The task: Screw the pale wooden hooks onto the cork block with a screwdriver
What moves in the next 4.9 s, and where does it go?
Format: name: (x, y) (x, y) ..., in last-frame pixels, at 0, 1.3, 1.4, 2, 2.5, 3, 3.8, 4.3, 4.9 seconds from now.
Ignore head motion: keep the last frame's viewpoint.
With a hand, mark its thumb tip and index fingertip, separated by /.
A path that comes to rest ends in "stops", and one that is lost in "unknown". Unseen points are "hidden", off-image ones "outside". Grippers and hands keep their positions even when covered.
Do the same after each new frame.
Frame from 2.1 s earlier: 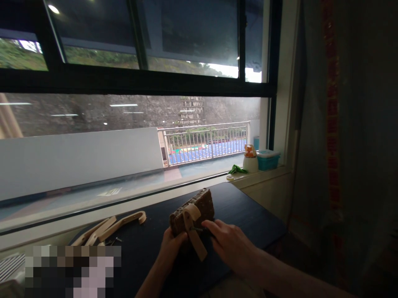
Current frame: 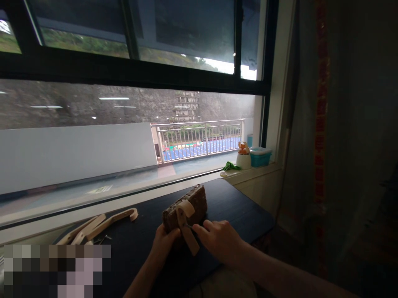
brown cork block: (188, 209) (189, 209) (190, 208) (191, 209) (189, 208) (189, 209) (192, 217) (193, 218) (189, 215)
right hand: (201, 236)/(194, 233) (202, 236)/(198, 225) (204, 238)/(196, 225) (200, 229)/(196, 230) (204, 239)/(193, 235) (202, 235)/(199, 228) (204, 234)/(198, 225) (202, 235)/(196, 228) (200, 237)/(191, 231)

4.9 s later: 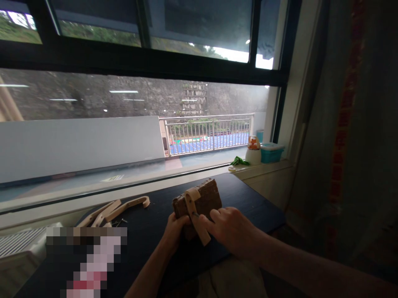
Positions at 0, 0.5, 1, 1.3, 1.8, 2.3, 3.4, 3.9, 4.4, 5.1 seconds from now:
brown cork block: (200, 205) (190, 197) (186, 185) (182, 184) (181, 184) (181, 185) (181, 185) (188, 189) stops
pale wooden hook: (195, 216) (189, 211) (184, 205) (183, 205) (183, 207) (184, 207) (185, 207) (182, 206) (187, 200) (189, 201)
dark-handled screwdriver: (201, 217) (201, 211) (195, 201) (193, 199) (191, 202) (189, 196) (191, 198) (202, 184) (205, 186) (206, 186)
left hand: (190, 221)/(192, 216) (184, 215)/(185, 213) (180, 202)/(181, 202) (179, 203)/(179, 199) (180, 205)/(183, 202) (181, 204)/(181, 203) (182, 205)/(181, 205) (181, 203)/(185, 199) (185, 198)/(187, 195) (184, 202)/(182, 198)
right hand: (211, 226)/(202, 220) (204, 215)/(198, 208) (196, 200)/(191, 200) (198, 201)/(190, 192) (194, 202)/(190, 202) (198, 198)/(190, 196) (198, 199)/(191, 198) (199, 188)/(199, 192) (197, 195)/(197, 193) (198, 193)/(197, 191)

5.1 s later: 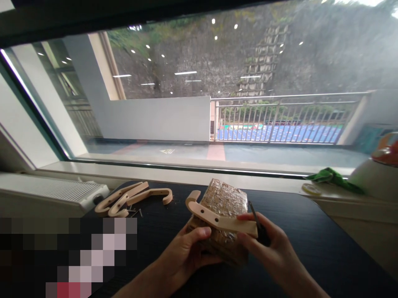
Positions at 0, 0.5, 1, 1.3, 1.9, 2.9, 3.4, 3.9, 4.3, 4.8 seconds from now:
brown cork block: (221, 219) (233, 230) (240, 277) stops
pale wooden hook: (220, 221) (231, 235) (234, 260) (231, 296) stops
pale wooden hook: (147, 194) (147, 194) (147, 194) (150, 194) (161, 178) (253, 209) (252, 223) (251, 242) (243, 248) (242, 261)
dark-handled screwdriver: (258, 223) (266, 219) (261, 211) (258, 214) (271, 210) (310, 212) (305, 216) (300, 222) (295, 226) (291, 232)
left hand: (210, 231)/(210, 216) (206, 231)/(204, 206) (200, 258)/(208, 226) (152, 196)/(155, 197) (165, 179)/(164, 180) (218, 220)/(225, 211) (183, 233)/(192, 216) (188, 270)/(187, 225) (193, 256)/(202, 232) (191, 266)/(204, 243)
right hand: (238, 232)/(237, 222) (252, 235)/(246, 225) (260, 218)/(250, 223) (255, 221)/(253, 223) (263, 211)/(264, 218) (280, 205)/(277, 205) unknown

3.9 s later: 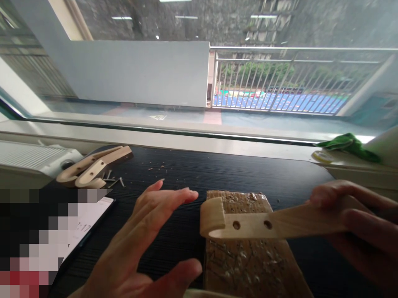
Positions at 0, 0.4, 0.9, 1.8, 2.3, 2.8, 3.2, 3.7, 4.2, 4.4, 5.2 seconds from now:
pale wooden hook: (272, 223) (266, 235) (260, 247) (259, 252) (259, 255) (267, 243) (270, 250) (268, 249) (269, 254) (271, 255) (267, 266)
dark-handled screwdriver: (381, 205) (385, 216) (358, 220) (326, 225) (315, 224) (363, 213) (360, 216) (351, 215) (354, 217) (355, 218) (339, 231)
left hand: (182, 258)/(179, 203) (189, 242)/(202, 214) (187, 255)/(207, 232) (187, 256)/(211, 234) (187, 261)/(215, 247) (181, 235)/(194, 212) (183, 242)/(195, 217) (185, 243)/(197, 218) (187, 243)/(197, 217) (187, 246)/(200, 220) (181, 252)/(209, 230)
right hand: (331, 206)/(316, 206) (343, 216)/(304, 215) unknown

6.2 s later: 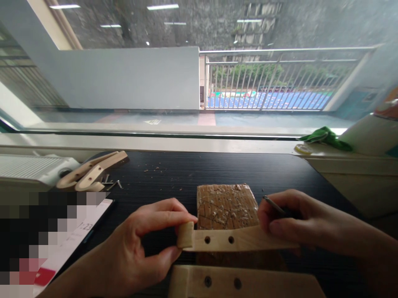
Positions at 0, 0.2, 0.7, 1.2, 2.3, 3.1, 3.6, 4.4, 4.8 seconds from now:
pale wooden hook: (237, 239) (237, 239) (237, 239) (237, 237) (235, 239) (237, 241) (243, 244) (251, 250) (247, 248)
dark-handled screwdriver: (278, 209) (272, 209) (265, 214) (257, 212) (257, 211) (259, 213) (262, 215) stops
left hand: (173, 242)/(199, 225) (172, 244)/(200, 225) (174, 244)/(198, 223) (171, 243)/(193, 220) (110, 168)/(116, 172) (126, 178)/(127, 182) (232, 246)/(227, 257) (247, 244)/(243, 254) (240, 242)/(243, 260)
right hand: (263, 228)/(267, 235) (260, 226)/(263, 235) (270, 256)/(254, 232) (257, 243)/(246, 230) (257, 246)/(246, 233) (261, 247)/(249, 234) (267, 251)/(253, 237) (266, 253)/(256, 240) (264, 251)/(252, 238)

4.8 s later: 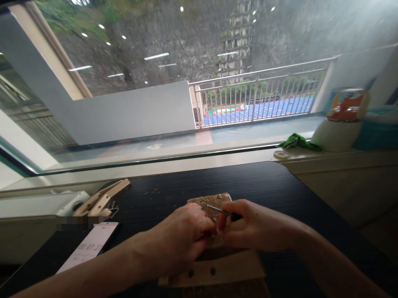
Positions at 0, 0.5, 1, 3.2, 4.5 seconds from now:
dark-handled screwdriver: (229, 214) (229, 214) (229, 214) (219, 228) (201, 222)
left hand: (213, 239)/(216, 252) (211, 238)/(210, 251) (207, 238)/(206, 248) (204, 240)/(201, 250) (210, 236)/(203, 247)
right hand: (228, 241)/(222, 234) (228, 242)/(223, 235) (229, 242)/(222, 234) (229, 232)/(227, 244) (212, 222)/(209, 230)

